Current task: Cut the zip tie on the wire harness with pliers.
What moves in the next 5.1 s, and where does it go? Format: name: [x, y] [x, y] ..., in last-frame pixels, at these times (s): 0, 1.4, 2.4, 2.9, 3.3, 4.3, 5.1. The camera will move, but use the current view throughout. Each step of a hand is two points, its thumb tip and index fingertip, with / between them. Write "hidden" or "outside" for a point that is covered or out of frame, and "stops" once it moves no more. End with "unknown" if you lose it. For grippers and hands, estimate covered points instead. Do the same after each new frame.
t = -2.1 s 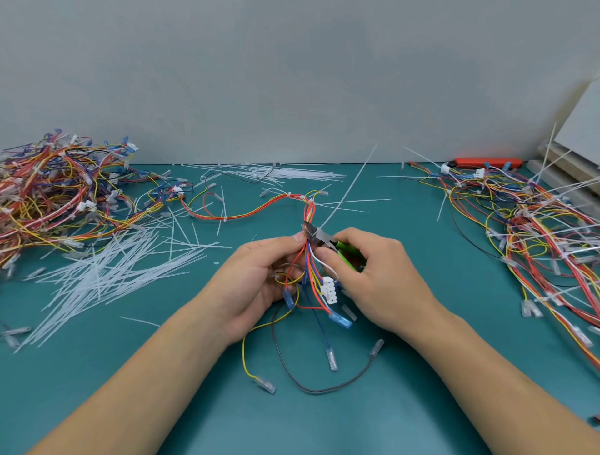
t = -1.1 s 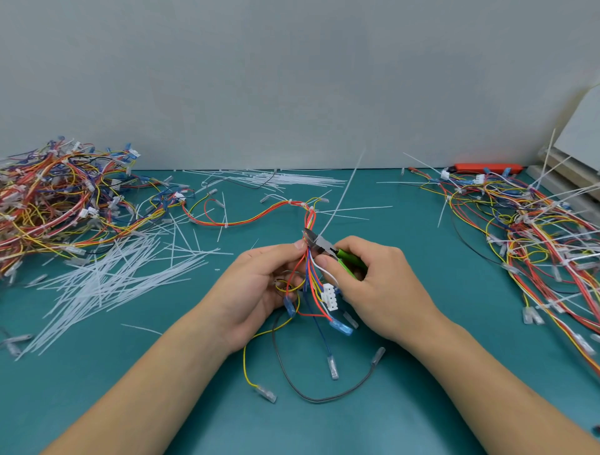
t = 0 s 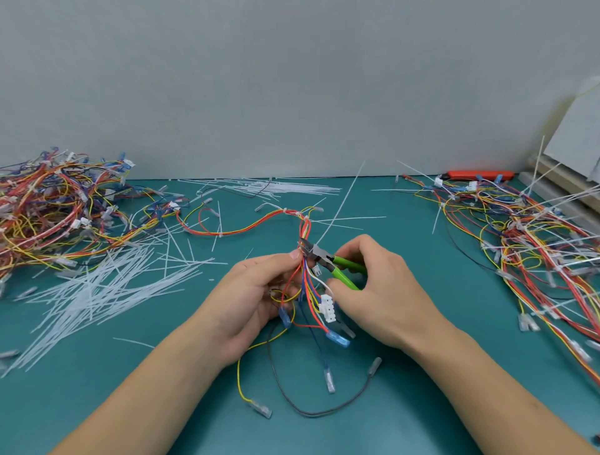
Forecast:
right hand: [334, 282]/[338, 266] [323, 253]/[339, 275] [322, 257]/[338, 278] [324, 257]/[333, 274] [323, 256]/[342, 279] [320, 257]/[340, 269] [320, 259]/[336, 273]

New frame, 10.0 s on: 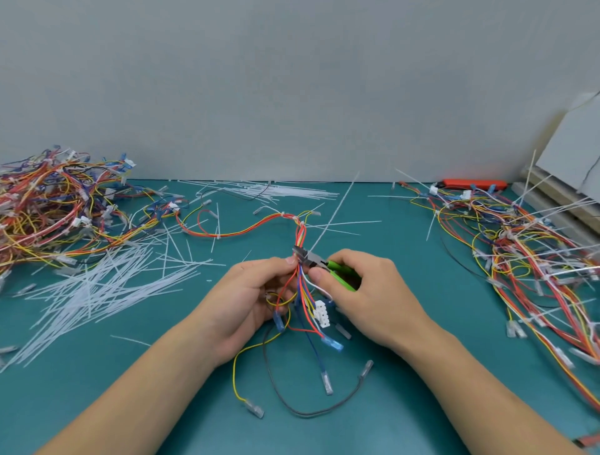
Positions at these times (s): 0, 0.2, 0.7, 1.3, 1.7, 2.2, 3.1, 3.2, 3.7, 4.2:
right hand: [314, 269]/[331, 283] [314, 268]/[329, 282] [318, 268]/[338, 285] [314, 270]/[327, 279] [316, 271]/[334, 282] [315, 271]/[321, 271] [315, 269]/[321, 270] [315, 269]/[321, 273] [315, 267]/[337, 283] [316, 268]/[327, 277]

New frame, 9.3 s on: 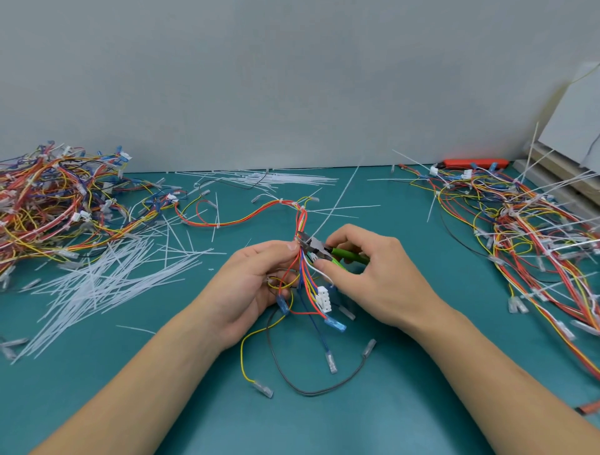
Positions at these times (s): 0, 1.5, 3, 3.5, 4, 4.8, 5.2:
right hand: [316, 263]/[327, 257] [328, 255]/[347, 265] [330, 262]/[338, 266] [330, 261]/[350, 273] [336, 263]/[341, 268] [334, 261]/[332, 256] [337, 255]/[353, 267]

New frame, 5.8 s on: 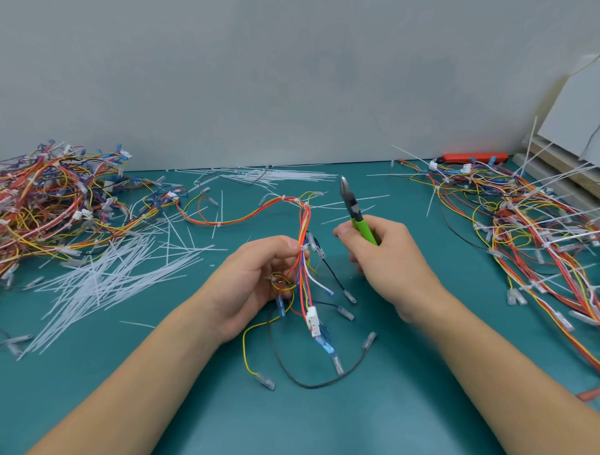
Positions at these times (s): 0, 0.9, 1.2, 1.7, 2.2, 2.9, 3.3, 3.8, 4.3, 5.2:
green-handled cutting pliers: [358, 219] [378, 197] [355, 214] [344, 224] [329, 239] [331, 241] [330, 242] [333, 241] [330, 240] [330, 245]
multicolored wire harness: [302, 257] [321, 240] [308, 252] [302, 252] [292, 247] [300, 255] stops
left hand: [301, 249]/[308, 256] [291, 221]/[290, 243] [310, 230]/[311, 249] [295, 234]/[303, 228] [282, 225]/[291, 218] [292, 237]/[305, 233] [293, 239]/[307, 234] stops
right hand: [340, 224]/[349, 249] [346, 215]/[339, 211] [321, 228]/[315, 227] [327, 228]/[341, 247] [314, 244]/[325, 247] [314, 243]/[334, 254] [314, 247]/[328, 252] [314, 245]/[339, 253] [314, 246]/[320, 229] [313, 247]/[328, 256]

